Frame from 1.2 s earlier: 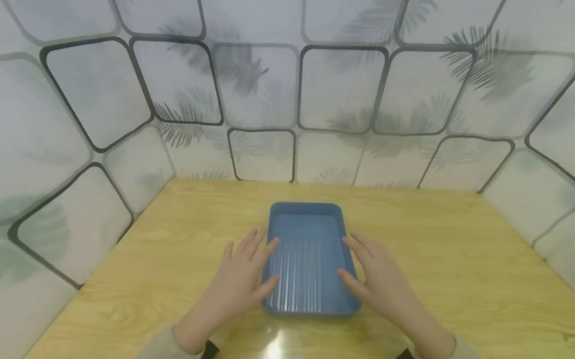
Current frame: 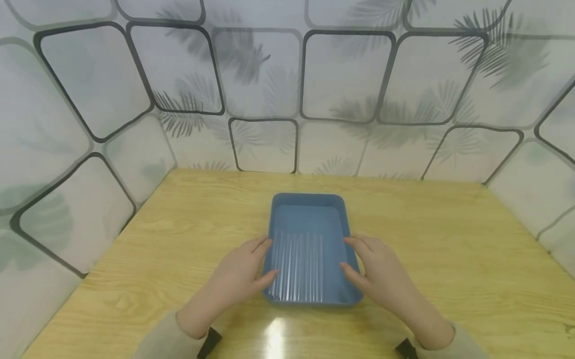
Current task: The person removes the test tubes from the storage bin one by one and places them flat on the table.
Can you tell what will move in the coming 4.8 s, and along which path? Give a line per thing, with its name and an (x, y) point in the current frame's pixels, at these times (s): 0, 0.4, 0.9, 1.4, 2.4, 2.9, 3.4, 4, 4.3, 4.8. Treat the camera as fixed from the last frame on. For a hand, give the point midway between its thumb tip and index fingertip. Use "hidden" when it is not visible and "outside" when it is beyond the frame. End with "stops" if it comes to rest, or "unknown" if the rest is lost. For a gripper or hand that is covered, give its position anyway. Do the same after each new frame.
left hand: (274, 256) (270, 255) (272, 245) (271, 250) (271, 240) stops
right hand: (343, 251) (342, 251) (341, 251) (341, 251) (339, 250) (339, 250) (337, 247) (335, 249) stops

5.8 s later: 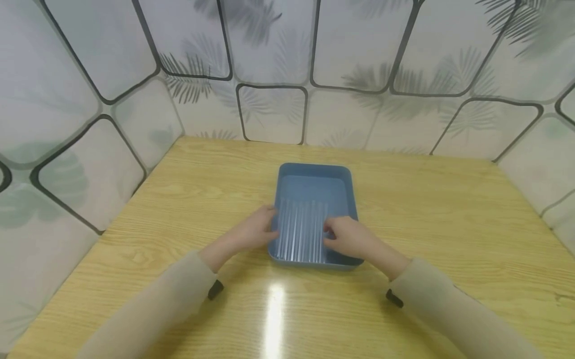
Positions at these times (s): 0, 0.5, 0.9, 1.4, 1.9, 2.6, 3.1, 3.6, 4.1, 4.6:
clear glass test tube: (323, 233) (323, 233) (323, 233) (323, 232) (325, 232) (328, 230) (335, 225) (353, 221) (371, 221) (376, 226)
left hand: (281, 220) (278, 241) (284, 247) (284, 248) unknown
right hand: (323, 237) (328, 239) (328, 234) (327, 230) (328, 222) (330, 220) (336, 215) (354, 212) (372, 210) (376, 216)

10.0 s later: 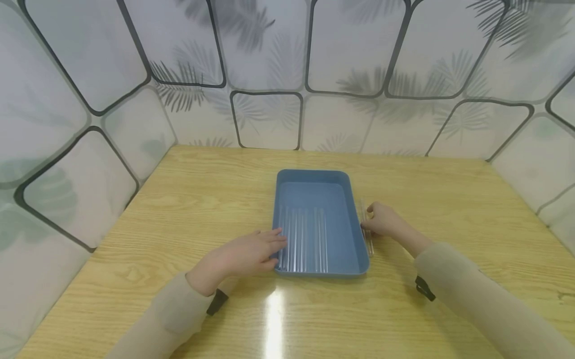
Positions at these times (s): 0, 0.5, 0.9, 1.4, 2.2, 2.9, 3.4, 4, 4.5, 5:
clear glass test tube: (324, 240) (324, 240) (324, 240) (324, 240) (324, 240) (322, 241) (321, 241) (321, 240) (331, 232) (354, 219)
right hand: (366, 218) (366, 213) (361, 203) (338, 220) (327, 233) (322, 234) (321, 235) (319, 234) (330, 223) (354, 211)

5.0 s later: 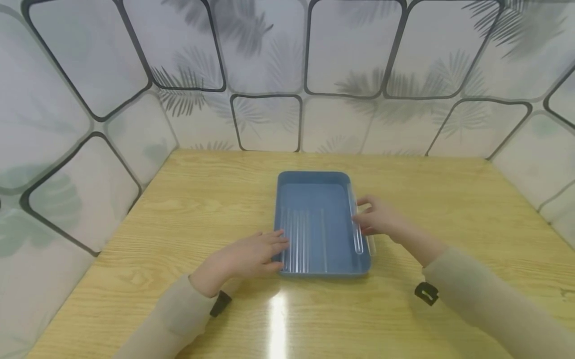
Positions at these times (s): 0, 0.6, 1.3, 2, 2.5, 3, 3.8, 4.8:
clear glass test tube: (355, 219) (382, 221) (383, 229) stops
right hand: (355, 211) (380, 212) (381, 221) (378, 221) (378, 221) (379, 220) (381, 217) (365, 211)

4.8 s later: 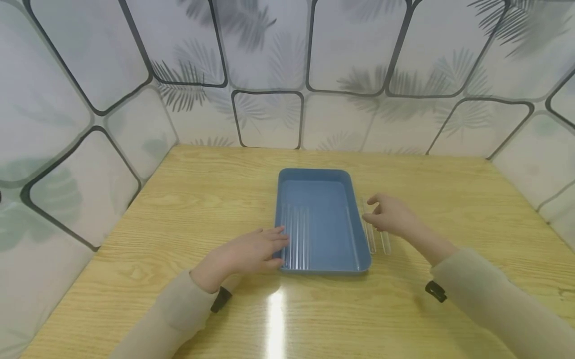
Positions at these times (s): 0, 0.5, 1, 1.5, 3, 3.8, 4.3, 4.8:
clear glass test tube: (352, 236) (352, 236) hidden hidden (396, 226) stops
right hand: (366, 209) (349, 218) (342, 234) (340, 242) (386, 220) stops

